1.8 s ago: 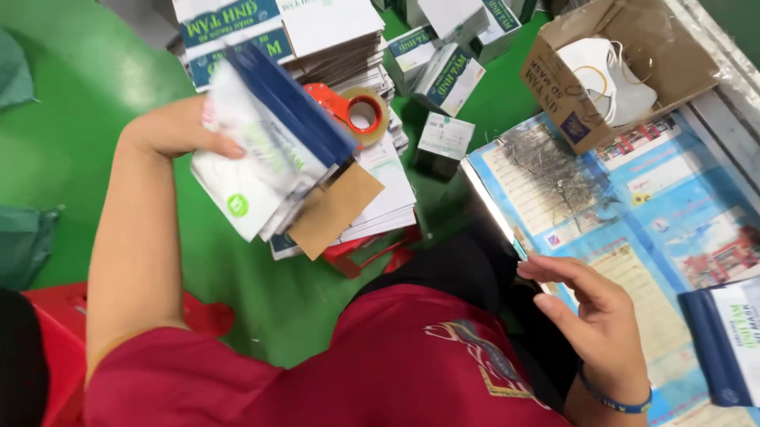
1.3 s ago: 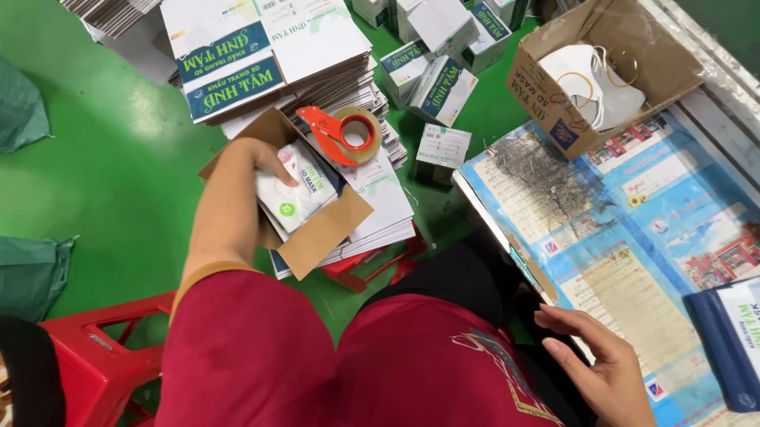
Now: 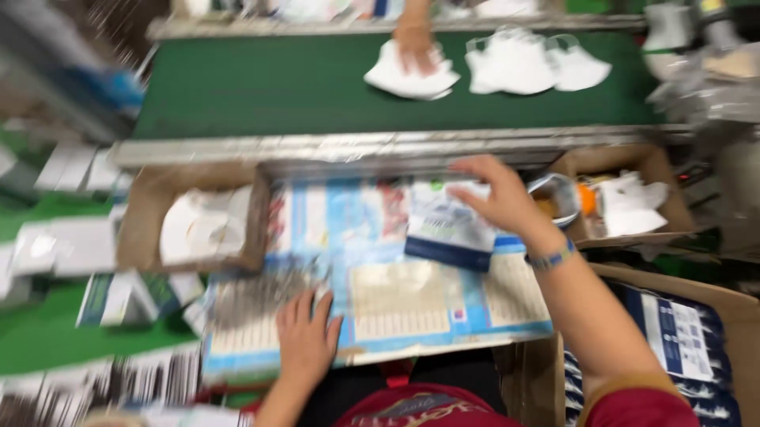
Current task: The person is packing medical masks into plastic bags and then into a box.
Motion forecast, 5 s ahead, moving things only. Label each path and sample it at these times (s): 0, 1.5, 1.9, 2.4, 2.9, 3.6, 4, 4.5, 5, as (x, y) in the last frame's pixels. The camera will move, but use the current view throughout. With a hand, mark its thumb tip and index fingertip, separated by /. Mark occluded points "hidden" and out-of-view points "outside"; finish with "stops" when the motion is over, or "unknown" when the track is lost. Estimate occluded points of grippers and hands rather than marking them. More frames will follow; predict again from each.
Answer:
bundle of white masks: (511, 65) (422, 118) (415, 280) (421, 285) (438, 332) (455, 354) (452, 306) (424, 275) hidden
white and blue mask bag: (449, 225) (449, 225) (449, 225) (449, 225) (449, 225) (467, 246) (475, 241) (487, 271) (475, 401)
left hand: (340, 322)/(330, 296) (414, 145)/(391, 92) (405, 285)/(404, 249) (403, 310)/(404, 269) (409, 344)/(417, 313) (455, 342)/(456, 322) (441, 303)/(450, 291) (437, 276)/(434, 271) (470, 409)/(476, 380)
right hand: (452, 194)/(454, 169) (447, 140)/(442, 98) (419, 291)/(417, 238) (420, 314)/(415, 289) (465, 270)/(464, 255) (473, 276)/(472, 265) (476, 256)/(462, 248) (444, 294)/(443, 259) (464, 408)/(447, 359)

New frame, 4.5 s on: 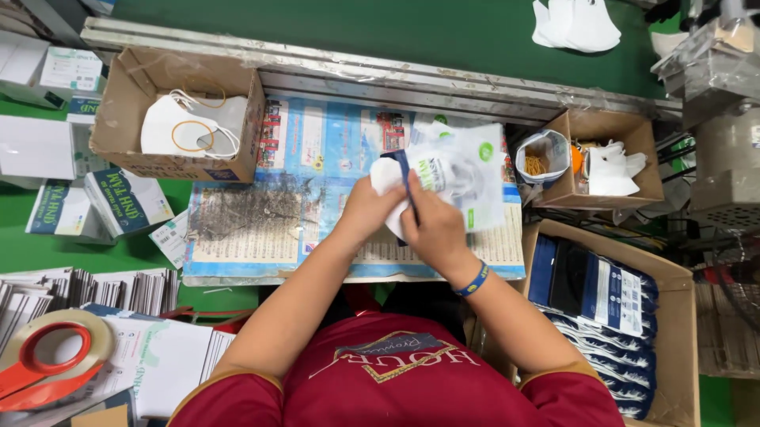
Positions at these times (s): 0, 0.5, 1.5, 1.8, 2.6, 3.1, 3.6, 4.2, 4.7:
white and blue mask bag: (454, 180) (429, 305) (437, 270) (439, 272) (254, 137) stops
stack of empty mask bags: (442, 136) (442, 136) (442, 136) (442, 136) (462, 142) (435, 168) (429, 147) stops
white and blue mask bag: hidden (465, 168) (465, 168) (465, 168) (462, 144) (435, 173) (428, 152) stops
left hand: (405, 193)/(403, 188) (426, 315)/(435, 291) (419, 259)/(418, 250) (424, 263)/(421, 254) (414, 150)/(403, 107) (411, 186)/(390, 152) (321, 196)/(300, 160) (272, 223)/(242, 205) (272, 223)/(247, 206)
right hand: (409, 207)/(411, 170) (419, 311)/(408, 268) (447, 258)/(442, 255) (450, 259)/(450, 256) (487, 153)/(513, 133) (458, 184)/(483, 164) (493, 161)/(495, 149) (466, 130)/(464, 117) (465, 136)/(458, 128)

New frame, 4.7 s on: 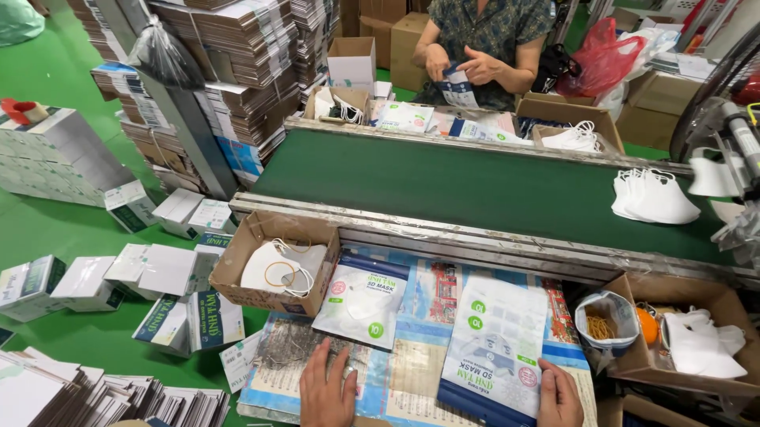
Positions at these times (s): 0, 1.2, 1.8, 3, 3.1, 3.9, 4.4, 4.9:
bundle of white masks: (653, 198) (559, 167) (505, 170) (416, 370) (414, 370) (396, 381) (389, 395) outside
white and blue mask bag: (493, 353) (493, 353) (493, 353) (493, 353) (493, 353) (493, 353) (493, 353) (512, 412)
left hand: (353, 374)/(343, 349) (357, 375)/(357, 355) (475, 212)/(454, 193) (404, 416)/(406, 379) (409, 416)/(412, 376) (395, 411)/(398, 386) (374, 424)/(363, 415) outside
right hand: (548, 372)/(542, 363) (540, 210)/(567, 208) (476, 226)/(489, 221) outside/(427, 400) outside/(426, 407) outside/(422, 413) outside outside

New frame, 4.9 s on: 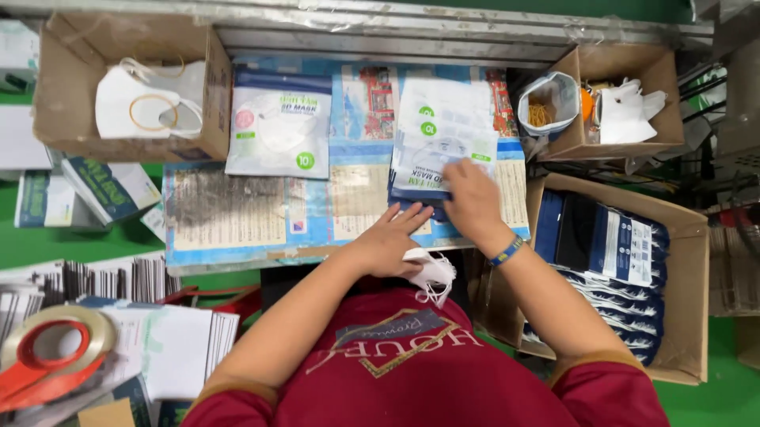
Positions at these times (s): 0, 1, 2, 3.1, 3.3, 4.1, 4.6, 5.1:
bundle of white masks: (430, 273) (382, 214) hidden hidden hidden hidden hidden hidden
white and blue mask bag: (442, 152) (441, 196) (411, 273) (284, 88) (262, 93) (293, 121) stops
bundle of white masks: outside outside outside outside outside outside (369, 215) (392, 227)
left hand: (417, 272)/(423, 259) (390, 210)/(392, 200) (391, 261)/(389, 218) (296, 94)/(293, 62) (275, 100)/(266, 59) outside (360, 218)/(345, 164) (365, 243)/(359, 203)
right hand: (444, 191)/(443, 176) (398, 220)/(397, 184) (420, 264)/(415, 258) (360, 76)/(363, 32) outside outside (376, 217)/(371, 181) (382, 235)/(388, 206)

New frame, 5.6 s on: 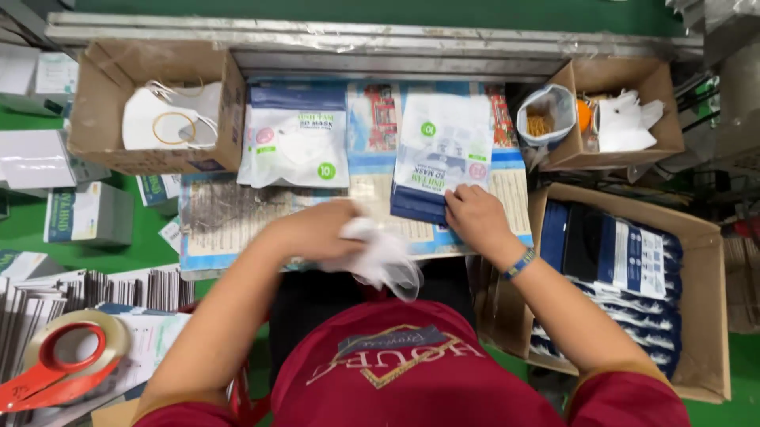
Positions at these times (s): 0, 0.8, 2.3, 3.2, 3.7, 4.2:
bundle of white masks: (380, 255) (427, 226) hidden hidden hidden hidden
white and blue mask bag: (442, 154) (444, 164) (408, 211) (325, 139) (274, 94) (283, 152)
left hand: (367, 249)/(359, 216) (411, 226)/(421, 215) (388, 217)/(384, 209) (312, 93)/(288, 54) (277, 84)/(257, 44) outside
right hand: (449, 209)/(447, 196) (450, 202)/(443, 190) (407, 217)/(413, 215) (324, 132)/(330, 113) outside outside

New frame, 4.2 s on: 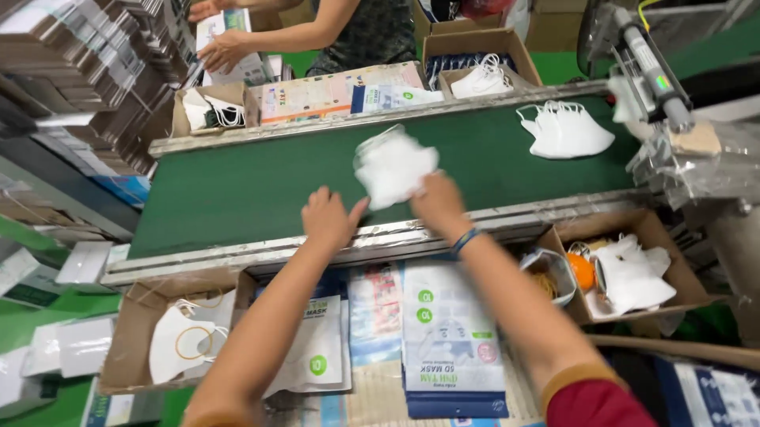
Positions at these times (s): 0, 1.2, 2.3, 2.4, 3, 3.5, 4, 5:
bundle of white masks: (394, 168) outside outside outside outside outside hidden hidden
white and blue mask bag: (451, 343) (451, 343) outside outside outside outside outside outside
left hand: (367, 203)/(338, 202) outside outside outside outside outside outside outside
right hand: (411, 192)/(421, 187) outside outside outside outside outside outside outside

